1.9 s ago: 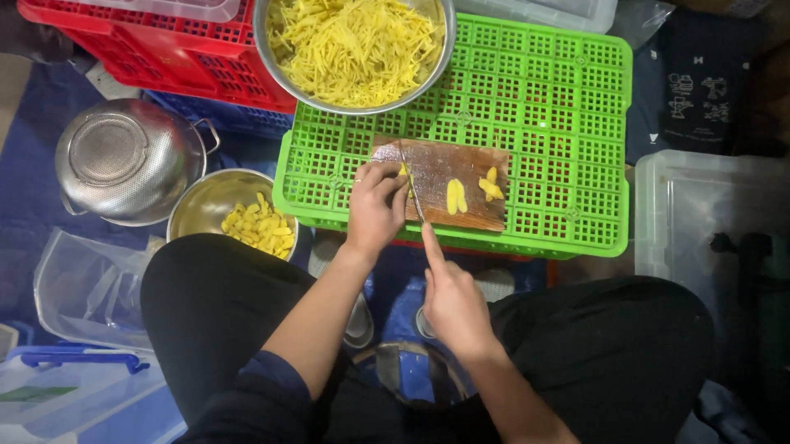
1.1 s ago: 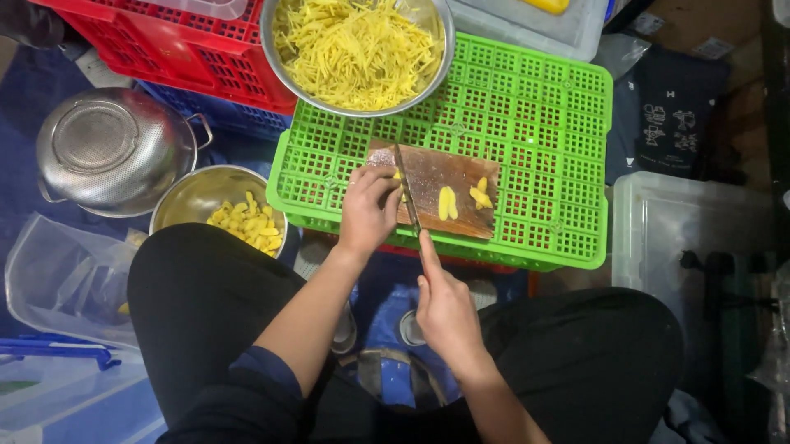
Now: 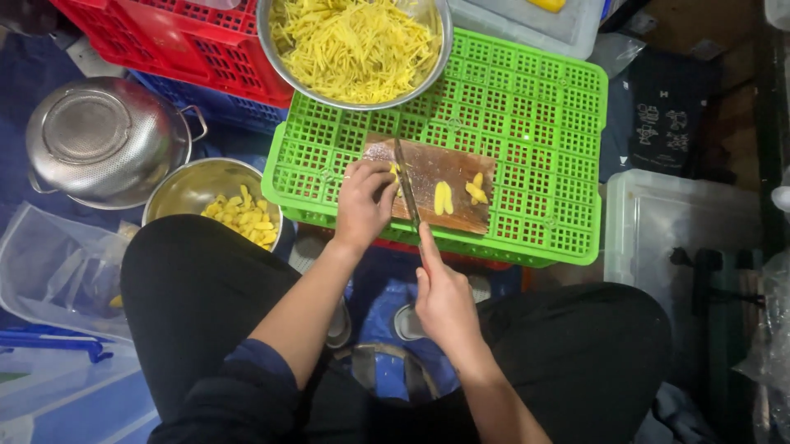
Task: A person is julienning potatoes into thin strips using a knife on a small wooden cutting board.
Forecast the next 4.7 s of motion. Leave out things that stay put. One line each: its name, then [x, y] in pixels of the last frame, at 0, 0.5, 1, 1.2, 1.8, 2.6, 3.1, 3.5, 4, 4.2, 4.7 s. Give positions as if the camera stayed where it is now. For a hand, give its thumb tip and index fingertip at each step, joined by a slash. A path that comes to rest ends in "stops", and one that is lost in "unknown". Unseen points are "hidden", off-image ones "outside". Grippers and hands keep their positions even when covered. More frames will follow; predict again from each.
red-handled kitchen knife: [412, 207] [408, 206] [404, 200] [409, 207] [407, 209] [403, 203] [409, 206] [405, 204] [399, 193] [409, 197] [407, 204]
right hand: [421, 276]/[421, 224] [419, 275]/[417, 222] [414, 259]/[412, 208] [418, 268]/[418, 217] [418, 273]/[415, 220] [412, 259]/[411, 207] [419, 268]/[417, 216] [418, 268]/[414, 216] [411, 249]/[409, 197] [418, 255]/[418, 203] [421, 268]/[418, 214]

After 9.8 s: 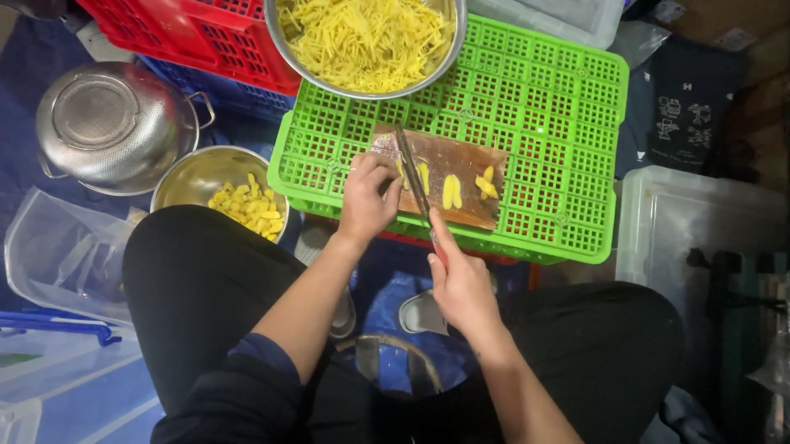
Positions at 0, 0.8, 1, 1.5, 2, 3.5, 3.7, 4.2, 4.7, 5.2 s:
red-handled kitchen knife: [421, 200] [415, 202] [414, 199] [409, 188] [418, 202] [419, 208] [415, 197] [422, 203] [435, 202] [445, 204]
left hand: [402, 177]/[398, 181] [400, 178]/[398, 181] [400, 177]/[398, 181] [400, 179]/[396, 182] [398, 181]/[396, 183] [395, 184]/[391, 185] [393, 184]/[392, 185] [396, 178]/[395, 173] [392, 181]/[395, 174] [402, 173]/[414, 170]
right hand: [435, 264]/[432, 211] [431, 269]/[426, 215] [428, 264]/[423, 211] [421, 251]/[420, 198] [433, 270]/[431, 217] [429, 270]/[429, 216] [432, 261]/[426, 211] [433, 267]/[430, 217] [450, 267]/[444, 218] [457, 267]/[447, 221]

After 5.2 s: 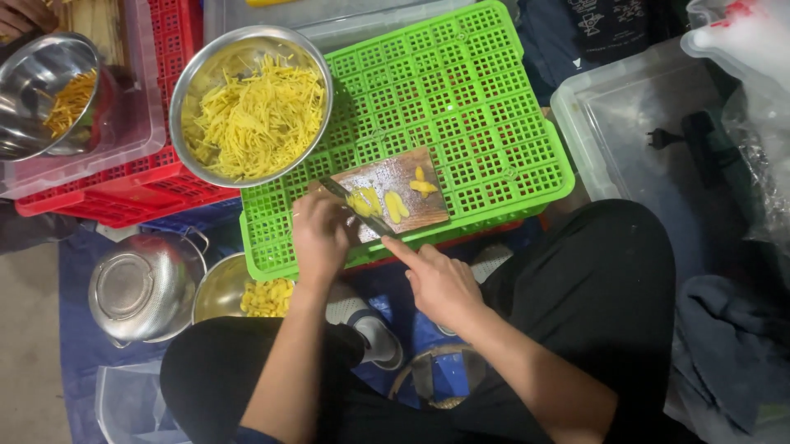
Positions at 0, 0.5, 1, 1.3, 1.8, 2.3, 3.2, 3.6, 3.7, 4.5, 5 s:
flat yellow potato slice: [393, 207] [393, 207] [399, 212] [403, 213] [409, 216] [416, 218] [403, 205] stops
left hand: [336, 215]/[343, 207] [361, 226]/[369, 212] [386, 226]/[401, 202] [393, 228]/[410, 203] [402, 217]/[410, 212] [398, 222]/[411, 215] [392, 211]/[392, 196] [400, 213]/[406, 201] [396, 202]/[401, 193] [394, 186]/[393, 187] [367, 173]/[375, 171]
right hand: [413, 276]/[386, 240] [420, 276]/[384, 248] [424, 283]/[394, 252] [425, 282]/[396, 249] [424, 278]/[400, 253] [423, 278]/[403, 259] [424, 284]/[394, 252] [424, 285]/[392, 249] [424, 285]/[392, 249] [425, 285]/[391, 246] [430, 282]/[396, 248]

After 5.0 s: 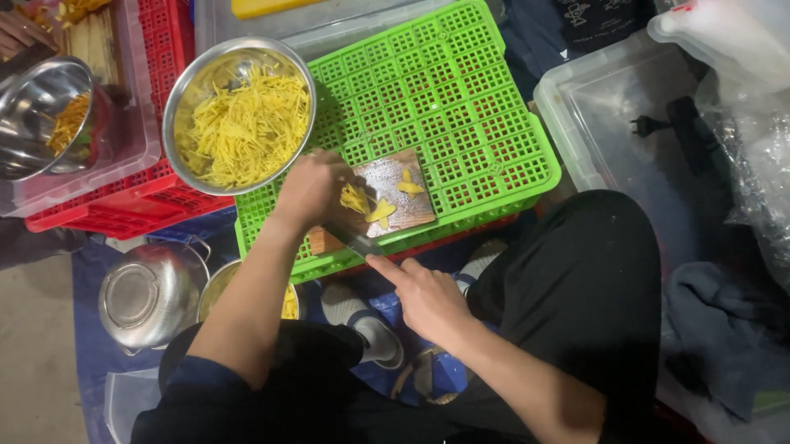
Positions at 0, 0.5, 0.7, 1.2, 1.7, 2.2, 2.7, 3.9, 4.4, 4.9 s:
red-handled kitchen knife: [359, 244] [419, 258] [422, 271] [414, 267] [387, 275] [359, 242] [371, 238] [384, 266] [390, 267] [383, 268]
flat yellow potato slice: [380, 212] [380, 212] [380, 212] [366, 206] [318, 214] [306, 214] [331, 204] [317, 211] stops
flat yellow potato slice: [384, 217] [384, 217] [384, 217] [375, 214] [346, 220] [311, 228] [311, 228] [315, 219] stops
left hand: [343, 182]/[351, 179] [364, 227]/[359, 213] [370, 227]/[363, 209] [371, 227]/[365, 216] [337, 224]/[329, 211] [319, 222]/[316, 217] [331, 206]/[331, 202] [328, 231]/[314, 204] [325, 219]/[318, 202] [328, 221]/[317, 195]
right hand: [405, 289]/[370, 256] [449, 324]/[445, 275] [452, 334]/[448, 288] [442, 324]/[439, 282] [427, 336]/[414, 291] [398, 295]/[385, 253] [406, 293]/[395, 251] [423, 331]/[410, 283] [429, 329]/[419, 282] [424, 329]/[411, 283]

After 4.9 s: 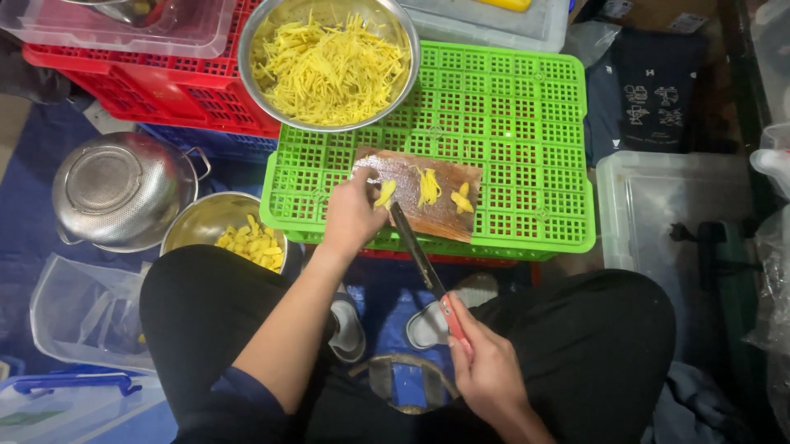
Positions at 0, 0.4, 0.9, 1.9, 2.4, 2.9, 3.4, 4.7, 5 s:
red-handled kitchen knife: [428, 274] [434, 274] [434, 272] [429, 264] [431, 265] [427, 260] [420, 255] [414, 253] [413, 243]
left hand: [378, 208]/[377, 178] [376, 204]/[374, 178] [363, 193]/[361, 170] [372, 210]/[363, 202] [381, 225]/[377, 216] [376, 221]/[379, 205] [381, 226]/[378, 201] [371, 215]/[374, 201] [372, 216]/[373, 201]
right hand: [455, 346]/[454, 297] [458, 343]/[458, 294] [458, 341]/[458, 290] [453, 333]/[453, 282] [452, 333]/[454, 283] [448, 327]/[449, 275] [446, 327]/[439, 276] [443, 321]/[435, 271] [440, 315]/[432, 261]

